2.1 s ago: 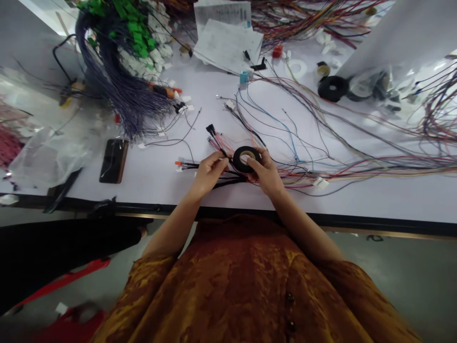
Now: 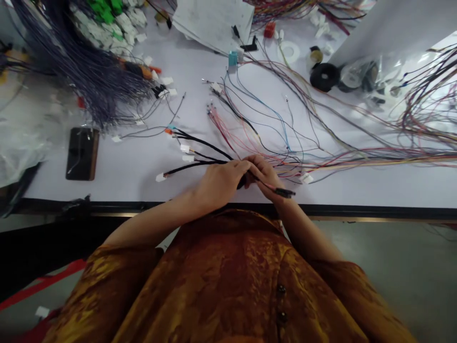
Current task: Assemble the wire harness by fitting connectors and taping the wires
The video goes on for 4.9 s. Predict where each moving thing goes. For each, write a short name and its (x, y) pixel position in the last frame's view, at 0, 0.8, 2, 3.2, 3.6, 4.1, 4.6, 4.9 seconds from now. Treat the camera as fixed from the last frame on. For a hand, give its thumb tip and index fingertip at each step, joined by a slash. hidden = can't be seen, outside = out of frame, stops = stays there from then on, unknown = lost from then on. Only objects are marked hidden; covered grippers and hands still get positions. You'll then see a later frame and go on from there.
black tape roll: (243, 179) (251, 162) (250, 164) (240, 197) (241, 163) (247, 170) (239, 161) (231, 155)
multicolored wire harness: (246, 169) (239, 169) (242, 175) (260, 178) (255, 183) (241, 177) (236, 178) (235, 175)
left hand: (244, 165)/(244, 169) (223, 158)/(225, 160) (233, 174)/(234, 177) (253, 173)/(248, 174) (246, 181)/(246, 181) (234, 171)/(235, 172) stops
right hand: (243, 168)/(243, 166) (249, 165)/(256, 151) (247, 166)/(254, 151) (240, 200)/(240, 181) (259, 182)/(250, 173) (246, 179)/(245, 172) (237, 185)/(236, 188) (213, 141)/(214, 150)

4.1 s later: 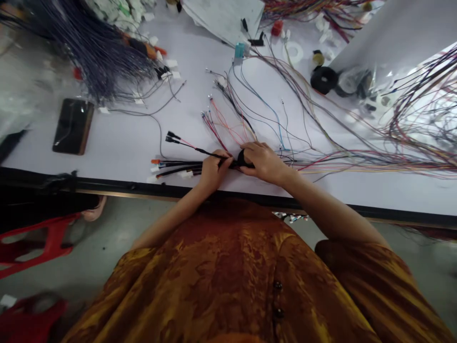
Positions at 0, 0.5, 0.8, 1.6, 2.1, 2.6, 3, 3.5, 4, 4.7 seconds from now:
black tape roll: (244, 158) (237, 147) (230, 138) (187, 119) stops
multicolored wire harness: (237, 164) (233, 165) (233, 161) (229, 162) (227, 163) (232, 164) stops
white plastic connector: (298, 178) (298, 178) (298, 178) (298, 178) (298, 178) (297, 181) (301, 179) (174, 100) (166, 139) (166, 139)
left hand: (231, 159)/(232, 160) (233, 158)/(234, 164) (231, 159)/(234, 162) (192, 143)/(190, 153) (208, 162)/(216, 157) (212, 168)/(221, 159) (216, 168)/(226, 162) (217, 170)/(227, 165) (217, 171)/(228, 165) (220, 169)/(228, 160)
right hand: (242, 168)/(242, 161) (233, 172)/(232, 176) (214, 121)/(214, 131) (231, 168)/(227, 164) (228, 165)/(224, 162) (296, 178)/(296, 174) (296, 178)/(293, 169) (179, 112)/(180, 107) (173, 142)/(162, 122) (178, 57)/(173, 50)

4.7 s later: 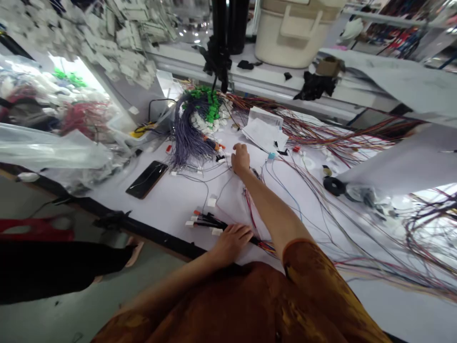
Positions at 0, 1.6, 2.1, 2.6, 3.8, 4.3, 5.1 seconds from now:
black smartphone: (146, 179) (147, 178) (79, 182) (123, 182) (129, 183) stops
small white connector with gray wire: hidden hidden (321, 246) (253, 247) (225, 243) (251, 220) (249, 209)
left hand: (245, 243)/(253, 234) (152, 191)/(125, 177) (97, 191)/(52, 184) (129, 193)/(104, 185) (226, 250)/(227, 252) (253, 223)/(253, 226) (253, 210)/(251, 209)

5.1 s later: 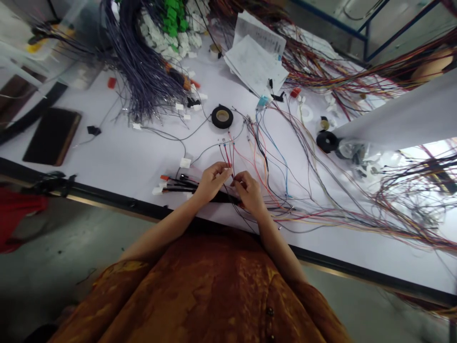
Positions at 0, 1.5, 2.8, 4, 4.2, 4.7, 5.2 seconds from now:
multicolored wire harness: (241, 202) (240, 203) (241, 203) (233, 199) stops
small white connector with gray wire: (228, 170) (227, 170) (234, 179) (206, 170) (207, 169) (207, 173) (215, 180)
left hand: (233, 170)/(231, 169) (229, 168)/(228, 173) (233, 178)/(233, 180) (205, 164)/(207, 163) (204, 164)/(205, 166) (205, 169)/(204, 169) (213, 177)/(213, 176)
right hand: (236, 183)/(235, 182) (239, 178)/(238, 181) (237, 183)/(236, 179) (213, 175)/(213, 180) (216, 175)/(216, 181) (216, 178)/(217, 183) (217, 182)/(219, 188)

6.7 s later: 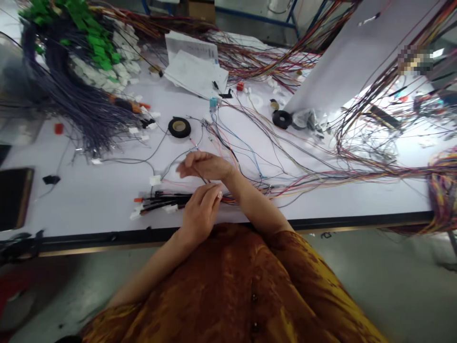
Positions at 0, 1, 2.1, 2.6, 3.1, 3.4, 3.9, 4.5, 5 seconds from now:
small white connector with gray wire: (219, 195) (210, 185) hidden hidden hidden hidden hidden hidden hidden
left hand: (217, 198)/(225, 190) (163, 186)/(164, 183) (237, 179)/(237, 171) (237, 162)/(237, 162) (205, 146)/(203, 145) (208, 150)/(208, 149) (212, 148)/(210, 144) (210, 146)/(211, 149) (208, 142)/(209, 141)
right hand: (184, 170)/(182, 170) (209, 187)/(204, 185) (251, 181)/(249, 179) (248, 172)/(246, 175) (240, 168)/(236, 159) (232, 137)/(234, 127) (228, 141)/(223, 132) (251, 122)/(254, 121) (223, 170)/(219, 175)

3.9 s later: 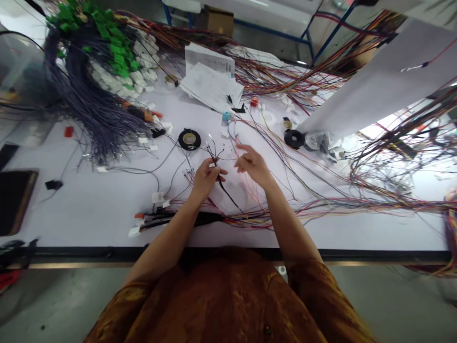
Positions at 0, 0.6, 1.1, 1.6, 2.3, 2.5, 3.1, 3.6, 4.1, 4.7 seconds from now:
left hand: (222, 167)/(219, 161) (220, 165)/(220, 167) (219, 162)/(219, 159) (213, 151)/(216, 153) (211, 150)/(206, 139) (210, 145)/(207, 142) (186, 166)/(184, 174) (205, 177)/(200, 176) (178, 178)/(179, 170) (168, 205)/(167, 200)
right hand: (239, 161)/(234, 151) (265, 144)/(267, 141) (230, 191)/(226, 195) (232, 192)/(228, 196) (233, 192)/(229, 197) (233, 192)/(229, 197) (246, 184)/(240, 187) (250, 183)/(246, 185) (244, 185)/(245, 192) (177, 191)/(178, 190)

